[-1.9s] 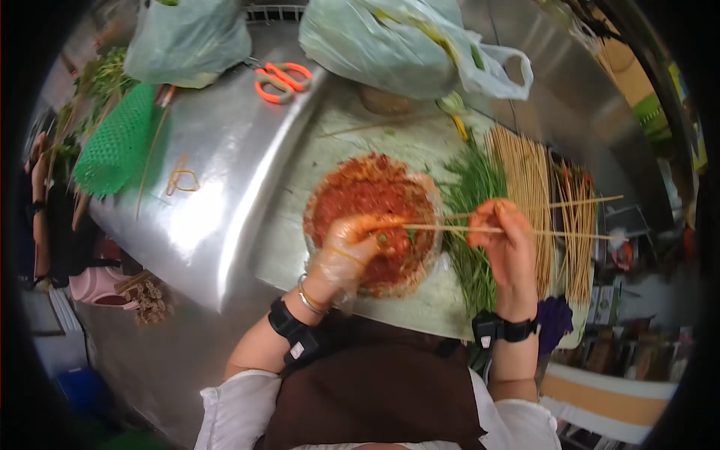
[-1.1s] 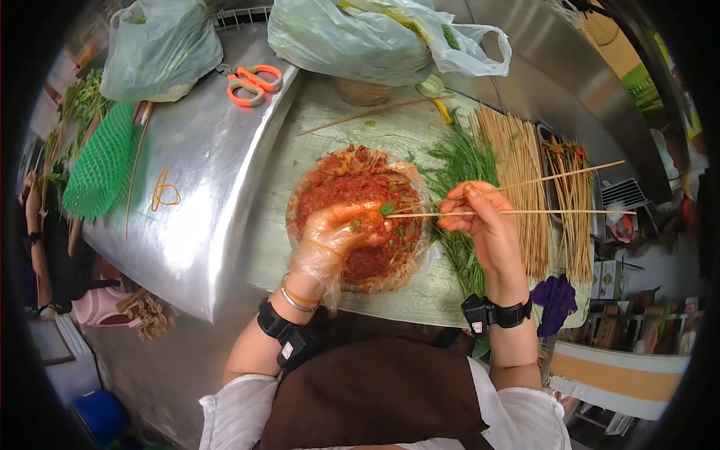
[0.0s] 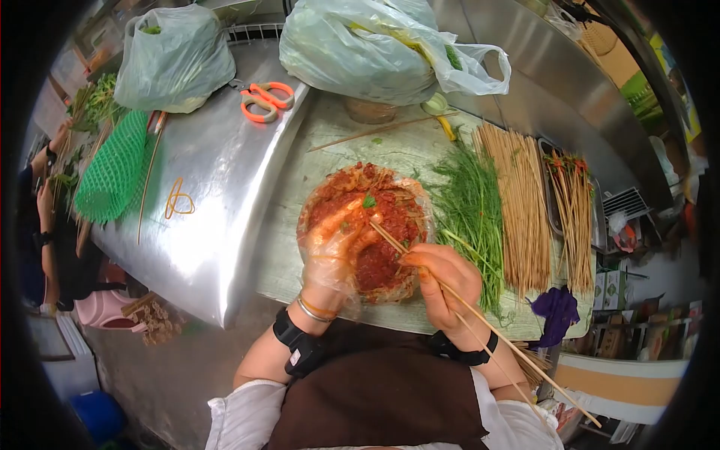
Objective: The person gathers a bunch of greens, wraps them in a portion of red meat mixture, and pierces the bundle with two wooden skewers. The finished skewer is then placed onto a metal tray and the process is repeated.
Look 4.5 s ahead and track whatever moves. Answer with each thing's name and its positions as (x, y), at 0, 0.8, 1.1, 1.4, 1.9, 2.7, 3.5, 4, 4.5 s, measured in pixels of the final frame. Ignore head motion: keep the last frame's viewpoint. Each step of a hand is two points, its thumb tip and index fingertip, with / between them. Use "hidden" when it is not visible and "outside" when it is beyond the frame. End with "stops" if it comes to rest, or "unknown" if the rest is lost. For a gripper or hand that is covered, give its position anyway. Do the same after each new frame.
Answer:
pair of wooden skewers: (472, 317) (564, 239) hidden hidden hidden hidden hidden hidden hidden
bunch of green stalks: hidden hidden hidden hidden (457, 238) (516, 222) (457, 237) (458, 243) (457, 232)
red meat roll with greens: (367, 214) (521, 155) hidden hidden hidden hidden hidden hidden hidden
left hand: (354, 220)/(358, 202) (372, 220)/(346, 177) (365, 226)/(357, 198) (365, 226)/(360, 200) (365, 227)/(361, 203) (380, 235)/(381, 214) (444, 237)/(451, 231) (431, 238)/(431, 231) (433, 234)/(438, 226)
right hand: (419, 270)/(414, 257) (571, 250)/(564, 234) (587, 206)/(583, 197) (569, 206)/(561, 201) (467, 240)/(471, 232) (531, 205)/(520, 193) (465, 236)/(466, 226) (476, 251)/(475, 231) (464, 242)/(465, 228)

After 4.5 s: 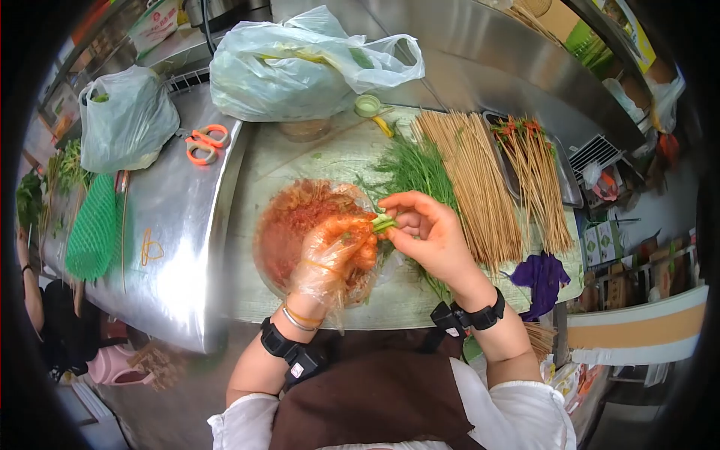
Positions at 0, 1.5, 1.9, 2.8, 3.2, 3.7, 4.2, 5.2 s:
bunch of green stalks: (382, 223) (367, 249) (390, 246) (395, 254) (397, 256) (396, 256) (395, 255) (341, 257)
portion of red meat: hidden hidden hidden hidden hidden (314, 236) (307, 249) (335, 246)
left hand: (358, 231)/(366, 222) (338, 260)/(347, 250) (262, 234)/(265, 218) (336, 218)/(335, 212) (325, 234)/(325, 232) (315, 223)/(313, 217) (304, 222)/(304, 212) (319, 248)/(326, 239)
right hand: (390, 231)/(387, 218) (367, 253)/(365, 240) (404, 248)/(405, 242) (408, 256)/(409, 250) (410, 256)/(409, 250) (410, 255)/(409, 249) (407, 254)/(408, 249) (361, 255)/(359, 244)

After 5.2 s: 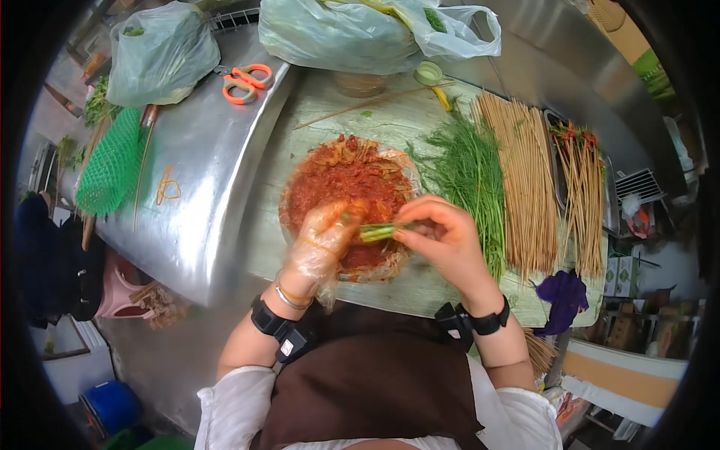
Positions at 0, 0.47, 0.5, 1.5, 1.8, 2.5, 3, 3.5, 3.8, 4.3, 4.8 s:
pair of wooden skewers: hidden hidden hidden (532, 200) (475, 183) (468, 193) (486, 184) (478, 202) (475, 240) (456, 244) (438, 283)
bunch of green stalks: (379, 232) (391, 214) (392, 213) (379, 210) (351, 185) (377, 207) (380, 197) (364, 185) (353, 183) (341, 181) (344, 168)
portion of red meat: (374, 216) (371, 226) (371, 225) (368, 221) (346, 201) (366, 211) (368, 209) (357, 200) (352, 199) (338, 196) (338, 188)
left hand: (356, 215)/(365, 207) (370, 221)/(376, 208) (367, 220)/(373, 208) (360, 213)/(365, 200) (330, 200)/(331, 185) (357, 211)/(365, 198) (353, 210)/(365, 193) (344, 202)/(353, 186) (334, 206)/(341, 181) (320, 206)/(329, 178) (313, 191)/(332, 172)
right hand: (402, 234)/(403, 222) (404, 218)/(406, 202) (419, 212)/(422, 197) (540, 172)/(536, 174) (486, 177)/(481, 173) (473, 176)/(451, 180) (459, 171)/(438, 180) (462, 185)/(440, 187) (458, 218)/(440, 213) (441, 225)/(425, 213) (399, 237)/(390, 226)

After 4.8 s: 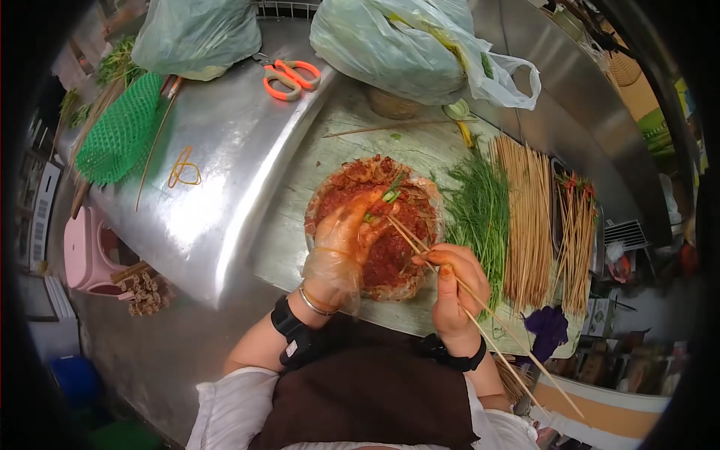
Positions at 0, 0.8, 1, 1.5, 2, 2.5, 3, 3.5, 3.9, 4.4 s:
pair of wooden skewers: (472, 308) (505, 280) (575, 261) hidden hidden hidden hidden hidden hidden hidden
bunch of green stalks: (391, 191) (414, 193) (557, 173) hidden hidden hidden hidden hidden hidden hidden
pile of finished meat skewers: (577, 242) (577, 242) (577, 242) (577, 242) (585, 238) (581, 231) (578, 224) (590, 240) (586, 240) (592, 250)
portion of red meat: (382, 209) (406, 206) (553, 175) hidden hidden hidden hidden hidden hidden hidden
left hand: (359, 208)/(376, 192) (371, 202)/(375, 171) (361, 194)/(367, 167) (371, 214)/(366, 184) (374, 221)/(371, 188) (377, 224)/(378, 195) (375, 223)/(379, 199) (381, 222)/(378, 194) (386, 231)/(385, 201) (379, 224)/(379, 199)
right hand: (443, 265)/(433, 253) (502, 276)/(491, 265) (581, 274)/(578, 257) (589, 235)/(580, 223) (568, 262)/(597, 251) (564, 277)/(601, 266) (569, 288)/(592, 265) (583, 293)/(598, 268) (574, 293)/(596, 267) (556, 245)/(556, 237)

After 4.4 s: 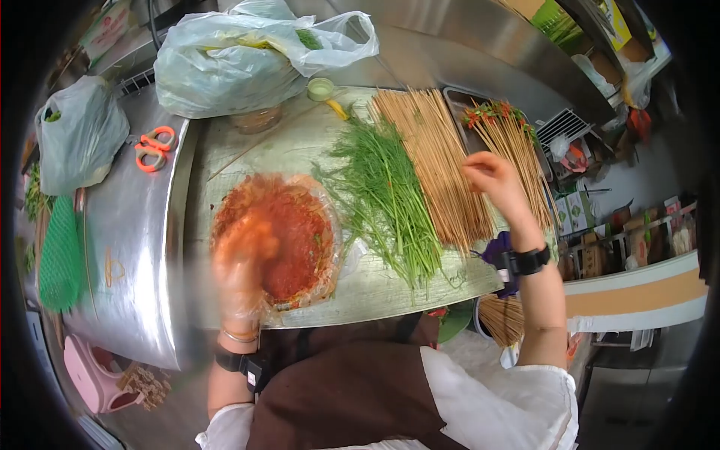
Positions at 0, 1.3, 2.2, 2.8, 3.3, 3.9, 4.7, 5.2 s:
bunch of feathery greens: hidden (406, 159) (393, 163) (397, 144) (326, 212) (306, 233) (293, 230) (335, 216)
left hand: (253, 243)/(249, 219) (253, 243)/(246, 222) (251, 242)/(250, 222) (261, 246)/(254, 218) (290, 228)/(293, 201) (267, 233)/(272, 217) (271, 231)/(279, 214) (196, 244)/(202, 230)
right hand: (467, 172)/(465, 164) (435, 157)/(428, 155) (425, 174)/(417, 175) (433, 166)/(430, 161) (370, 222)/(358, 209) (339, 223)/(334, 191) (302, 228)/(297, 216) (360, 209)/(358, 201)

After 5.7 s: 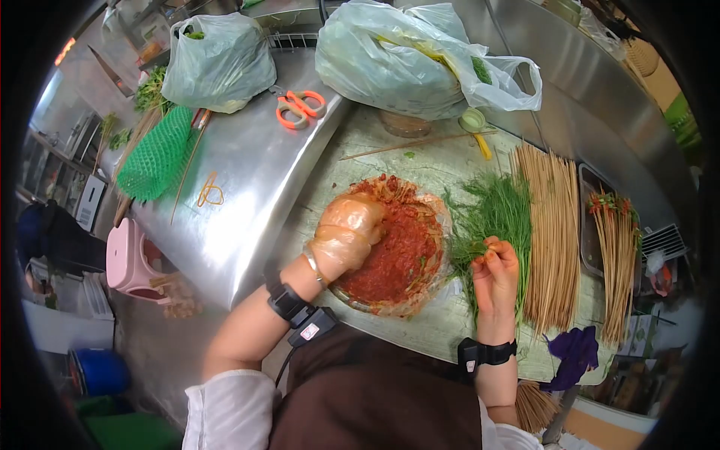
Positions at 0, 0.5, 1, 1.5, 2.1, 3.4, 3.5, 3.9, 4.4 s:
bunch of feathery greens: (469, 250) hidden hidden hidden (476, 257) (391, 273) (383, 255) (403, 252) (412, 253)
portion of red meat: hidden hidden hidden (390, 221) (374, 229) (380, 254) (380, 262) (390, 255) (398, 257)
left hand: (380, 228)/(375, 223) (387, 239)/(392, 217) (380, 253)/(383, 239) (387, 232)/(388, 212) (363, 214)/(377, 207) (369, 237)/(381, 227) (368, 240)/(382, 228) (386, 253)/(396, 239) (390, 255)/(398, 243)
right hand: (488, 254)/(494, 248) (495, 256)/(499, 246) (499, 251)/(500, 242) (498, 258)/(499, 245) (495, 259)/(498, 251) (423, 275)/(425, 266) (407, 263)/(408, 256) (436, 252)/(437, 240) (559, 250)/(567, 250)

